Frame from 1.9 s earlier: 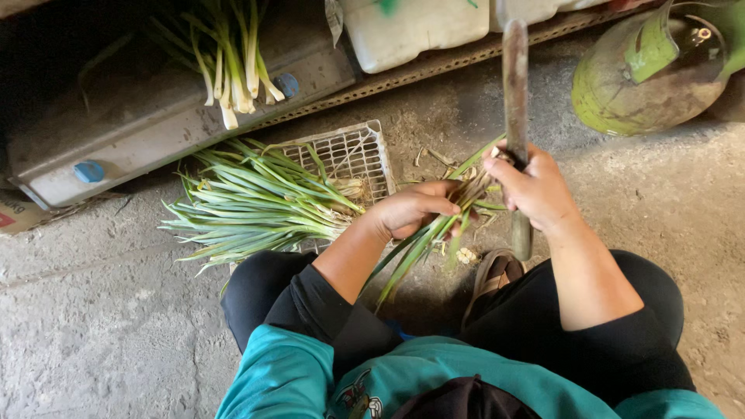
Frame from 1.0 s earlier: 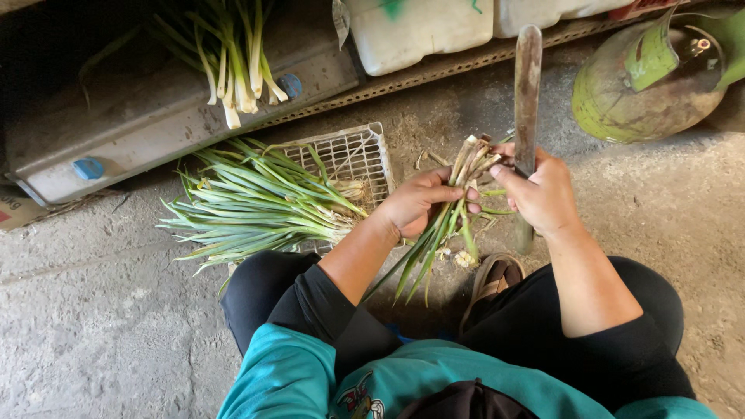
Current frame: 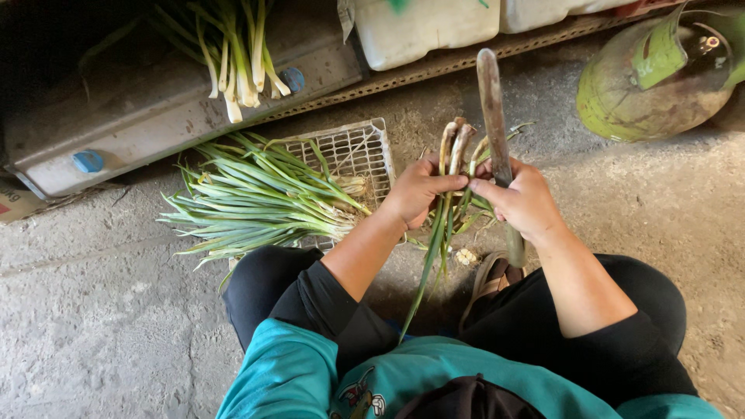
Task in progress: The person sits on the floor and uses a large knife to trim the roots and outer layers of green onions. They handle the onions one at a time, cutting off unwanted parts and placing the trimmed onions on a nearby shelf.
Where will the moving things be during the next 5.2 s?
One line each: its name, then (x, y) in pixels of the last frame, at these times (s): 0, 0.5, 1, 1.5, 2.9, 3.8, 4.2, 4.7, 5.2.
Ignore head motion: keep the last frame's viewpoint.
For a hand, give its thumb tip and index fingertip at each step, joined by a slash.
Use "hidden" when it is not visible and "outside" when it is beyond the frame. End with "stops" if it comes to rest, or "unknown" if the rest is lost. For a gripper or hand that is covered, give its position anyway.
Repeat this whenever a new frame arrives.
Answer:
large knife: (499, 151) (522, 149) (500, 151) (473, 169) (500, 155) (559, 129) (667, 126) (701, 148) (601, 128)
small bunch of green onions: (449, 192) (447, 198) (447, 198) (439, 198) (456, 194) (459, 198) (446, 191) (444, 176) (469, 180)
left hand: (461, 178)/(460, 168) (471, 191)/(464, 176) (467, 194)/(457, 182) (444, 191)/(444, 188) (459, 175)/(460, 167) (459, 200)/(464, 184) (454, 176)/(459, 177) (449, 176)/(458, 183) (466, 182)/(472, 192)
right hand: (473, 185)/(479, 182) (486, 172)/(494, 172) (476, 184)/(478, 182) (476, 182)/(485, 192) (466, 190)/(473, 192) (523, 161)/(519, 160) (615, 132)/(625, 127) (725, 105)/(729, 116) (562, 131)/(559, 133)

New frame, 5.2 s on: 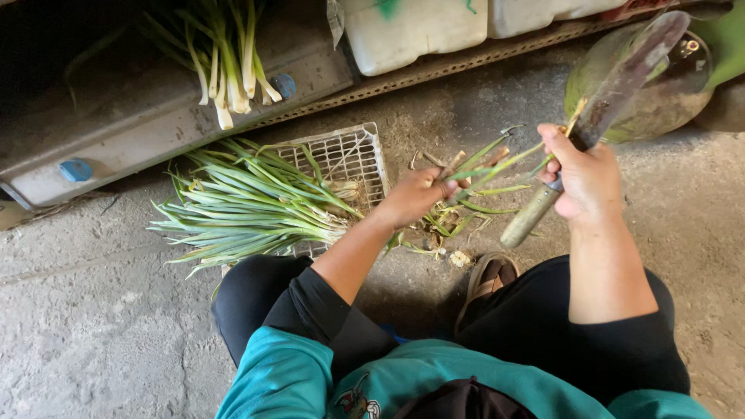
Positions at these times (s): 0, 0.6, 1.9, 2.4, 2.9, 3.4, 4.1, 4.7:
large knife: (588, 128) (592, 120) (484, 157) (486, 156) (483, 158) (482, 159) (482, 157) (479, 163)
small bunch of green onions: (460, 180) (433, 189) (465, 186) (470, 191) stops
left hand: (457, 183)/(463, 192) (442, 172)/(456, 163) (447, 185)/(447, 180) (452, 188)/(447, 187) (453, 192)/(448, 191) (449, 187)/(446, 191) (456, 183)/(434, 188) (452, 177)/(446, 179)
right hand: (550, 131)/(548, 133) (543, 136)/(545, 142) (463, 192)/(470, 198) (467, 190)/(476, 197) (471, 193)/(474, 193) (466, 194)/(468, 200) (462, 190)/(471, 198) (463, 194)/(471, 205)

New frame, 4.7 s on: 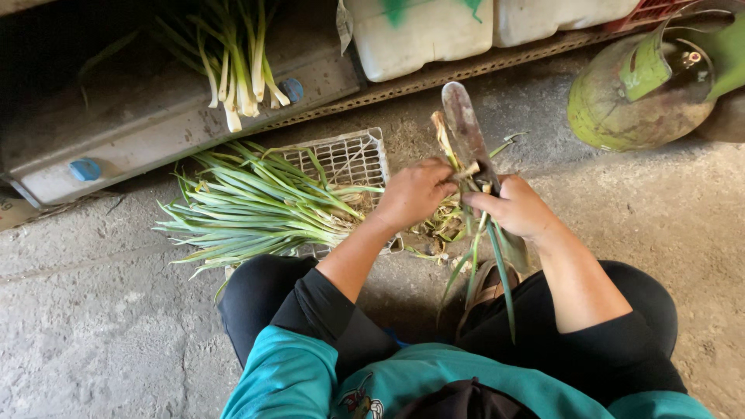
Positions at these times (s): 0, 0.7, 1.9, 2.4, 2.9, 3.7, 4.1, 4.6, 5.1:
large knife: (483, 169) (512, 172) (597, 122) (572, 132) (524, 153) (523, 143) (512, 147) (560, 136) (469, 175)
small bunch of green onions: (477, 200) (503, 207) (470, 185) (474, 185) (485, 181) (457, 199) (466, 188) (431, 203) (443, 204)
left hand: (456, 182)/(450, 184) (443, 166)/(439, 173) (455, 193)/(451, 189) (462, 195)/(456, 194) (469, 187)/(459, 194) (461, 181)/(466, 200) (459, 174)/(456, 179) (413, 146)/(418, 147) (433, 157)/(432, 158)
right hand: (467, 200)/(475, 210) (492, 208)/(500, 212) (546, 151)/(548, 152) (534, 147)/(532, 162) (493, 166)/(488, 176) (489, 176)/(484, 176) (479, 183)/(483, 187) (516, 172)/(516, 173) (449, 206)/(458, 203)

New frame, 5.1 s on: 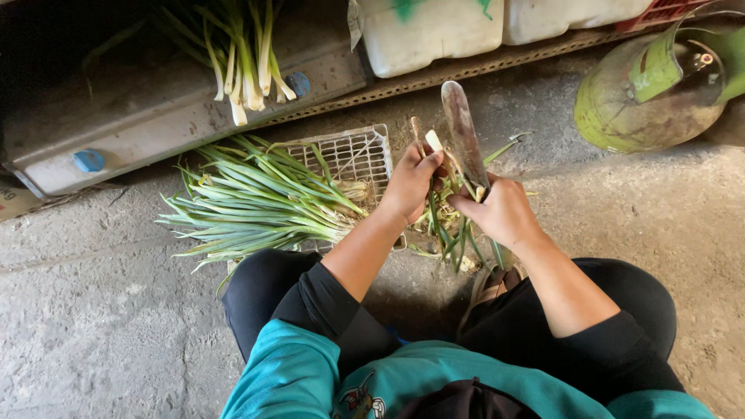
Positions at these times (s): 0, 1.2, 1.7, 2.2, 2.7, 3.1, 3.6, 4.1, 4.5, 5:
large knife: (475, 172) (489, 159) (498, 154) (512, 144) (516, 144) (514, 143) (509, 154) (534, 136) (503, 151) (657, 114)
small bunch of green onions: (448, 200) (457, 198) (454, 198) (461, 199) (479, 202) (489, 196) (489, 195) (505, 187) (493, 190) (571, 170)
left hand: (439, 153)/(438, 154) (458, 172)/(457, 163) (453, 166)/(458, 165) (463, 181)/(465, 187) (470, 199)/(472, 199) (467, 186)/(469, 188) (463, 184)/(464, 187) (468, 185)/(466, 182) (462, 178)/(462, 181) (453, 173)/(452, 169)
right hand: (454, 202)/(463, 200) (467, 188)/(471, 199) (467, 183)/(470, 189) (476, 174)/(488, 158) (475, 173)/(482, 177) (480, 172)/(487, 181) (483, 186)/(493, 182) (494, 168)/(500, 172) (485, 170)/(489, 167) (574, 129)/(583, 134)

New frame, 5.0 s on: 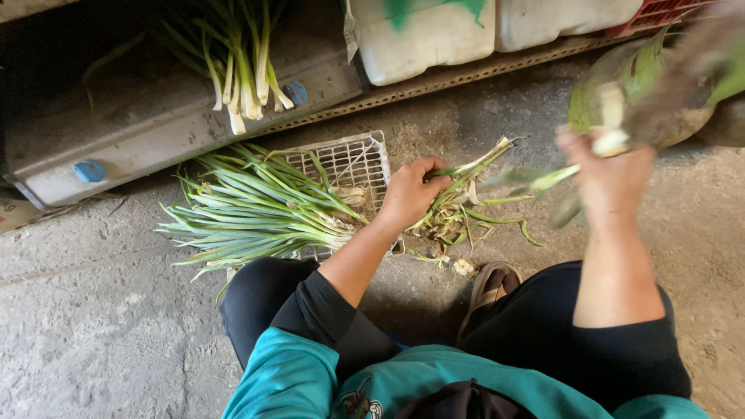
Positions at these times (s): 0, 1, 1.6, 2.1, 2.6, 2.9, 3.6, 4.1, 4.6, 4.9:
large knife: (646, 116) (525, 143) (518, 139) (518, 144) (536, 135) (530, 138) (516, 146) (515, 142) (475, 167) (476, 164)
small bunch of green onions: (565, 172) (492, 202) (489, 198) (483, 202) (495, 190) (490, 195) (486, 198) (486, 196) (465, 223) (467, 220)
left hand: (449, 177)/(447, 174) (465, 189)/(465, 199) (466, 188)/(467, 199) (469, 188)/(467, 193) (461, 182)/(468, 195) (463, 186)/(467, 199) (463, 180)/(470, 191) (429, 173)/(432, 144) (421, 158)/(414, 129) (426, 159)/(417, 129)
right hand: (565, 132)/(575, 137) (487, 170)/(486, 179) (500, 169)/(495, 177) (479, 176)/(484, 179) (497, 162)/(493, 173) (491, 164)/(489, 172) (486, 168)/(486, 177) (480, 174)/(482, 173) (448, 203)/(452, 200) (447, 204)/(455, 201)

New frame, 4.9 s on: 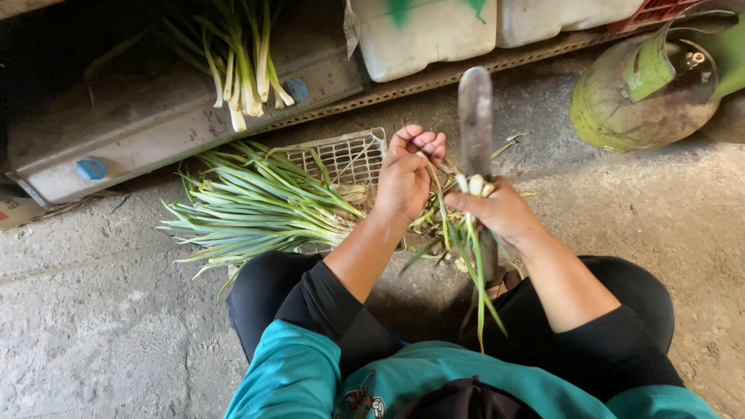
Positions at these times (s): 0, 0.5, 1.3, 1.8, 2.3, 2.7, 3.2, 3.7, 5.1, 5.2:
large knife: (477, 163) (508, 148) (499, 151) (508, 148) (630, 110) (579, 130) (540, 138) (550, 136) (490, 162) (489, 163)
small bunch of green onions: (468, 219) (480, 203) (482, 196) (484, 193) (553, 166) (540, 183) (500, 194) (497, 190) (463, 195) (461, 195)
left hand: (427, 158)/(418, 128) (462, 194)/(460, 184) (451, 183)/(456, 176) (465, 191)/(458, 177) (451, 186)/(462, 178) (438, 163)/(449, 173) (462, 192)/(463, 205) (458, 184)/(474, 197) (484, 206)/(465, 187) (482, 204)/(462, 191)
right hand: (448, 203)/(456, 200) (471, 175)/(475, 171) (471, 189)/(473, 186) (473, 178)/(479, 180) (571, 135)/(572, 134) (528, 151)/(535, 145) (499, 155)/(501, 165) (506, 153)/(506, 152) (470, 175)/(467, 177) (473, 177)/(468, 176)

